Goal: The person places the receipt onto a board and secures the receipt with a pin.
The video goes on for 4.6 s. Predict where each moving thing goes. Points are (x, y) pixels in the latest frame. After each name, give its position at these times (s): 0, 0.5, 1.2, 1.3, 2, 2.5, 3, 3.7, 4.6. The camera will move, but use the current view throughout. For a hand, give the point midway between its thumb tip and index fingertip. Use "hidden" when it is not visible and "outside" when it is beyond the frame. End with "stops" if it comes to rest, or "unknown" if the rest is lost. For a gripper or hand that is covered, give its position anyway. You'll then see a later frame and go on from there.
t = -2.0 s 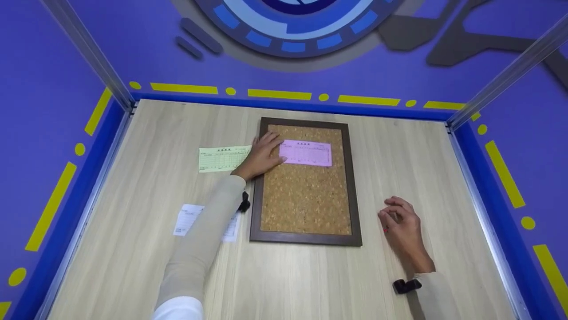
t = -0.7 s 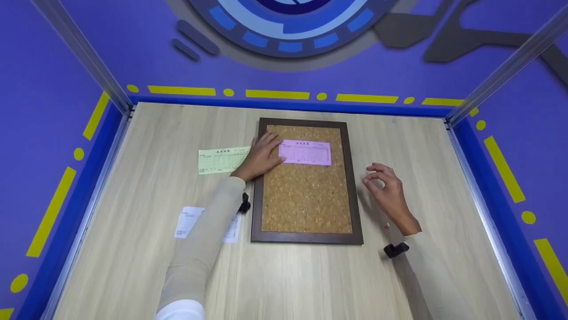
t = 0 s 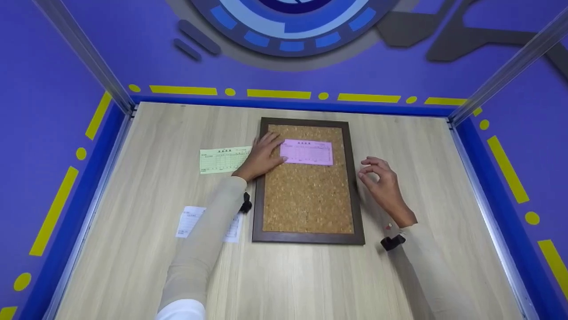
red push pin: (359, 173) (354, 171) (344, 165) (342, 164) (333, 159) (324, 157) (318, 152) (312, 146) (307, 144)
right hand: (362, 178) (358, 175) (348, 170) (347, 169) (337, 165) (329, 162) (321, 157) (316, 149) (311, 146)

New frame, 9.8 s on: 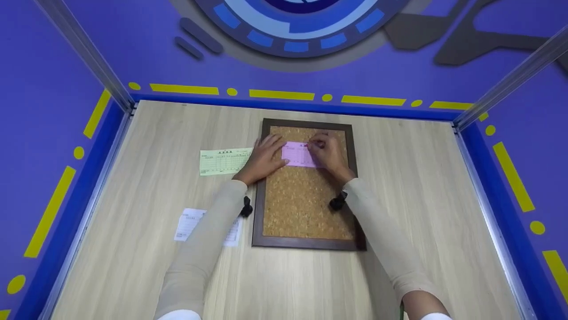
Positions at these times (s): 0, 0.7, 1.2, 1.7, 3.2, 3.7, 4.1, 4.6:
left hand: (290, 154) (290, 154) (290, 154) (290, 154) (291, 154) (291, 155) (286, 154) (274, 152)
right hand: (313, 148) (329, 148) (340, 151) (346, 163) (356, 175) stops

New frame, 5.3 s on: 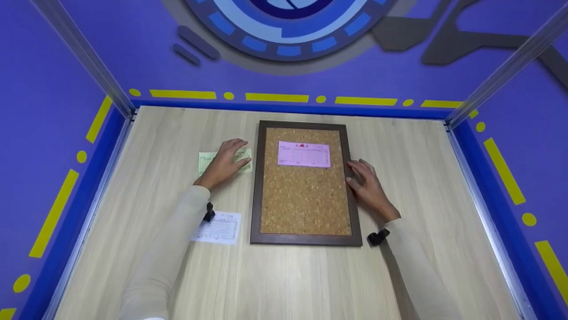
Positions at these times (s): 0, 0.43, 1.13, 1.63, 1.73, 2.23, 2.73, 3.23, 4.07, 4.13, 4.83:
left hand: (252, 154) (238, 157) (213, 159) (208, 159) (207, 158) (205, 161) (202, 158) (201, 154) (203, 150) stops

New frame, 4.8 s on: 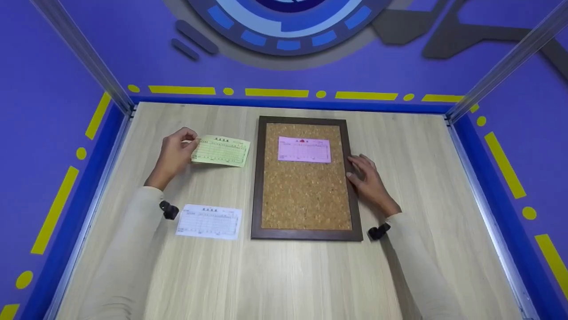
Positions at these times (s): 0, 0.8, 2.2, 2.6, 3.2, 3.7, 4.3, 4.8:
light green receipt: (221, 151) (224, 147) (242, 154) (245, 155) (255, 157) (265, 161) (275, 160) (284, 159)
left hand: (202, 143) (203, 143) (220, 150) (223, 151) (232, 153) (242, 156) (252, 155) (260, 155)
right hand: (351, 168) (350, 168) (351, 169) (351, 168) (350, 169) (348, 167) (337, 167) (331, 167)

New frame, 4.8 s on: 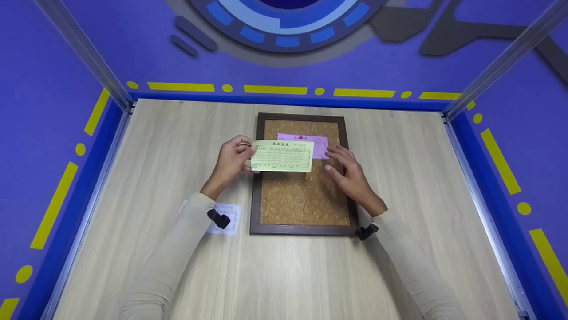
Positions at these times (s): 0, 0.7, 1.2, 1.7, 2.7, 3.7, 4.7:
light green receipt: (282, 156) (292, 158) (296, 161) (300, 166) (303, 168) stops
left hand: (259, 151) (269, 153) (272, 156) (277, 161) (282, 163) stops
right hand: (329, 163) (322, 166) (323, 175) (326, 180) (330, 183) stops

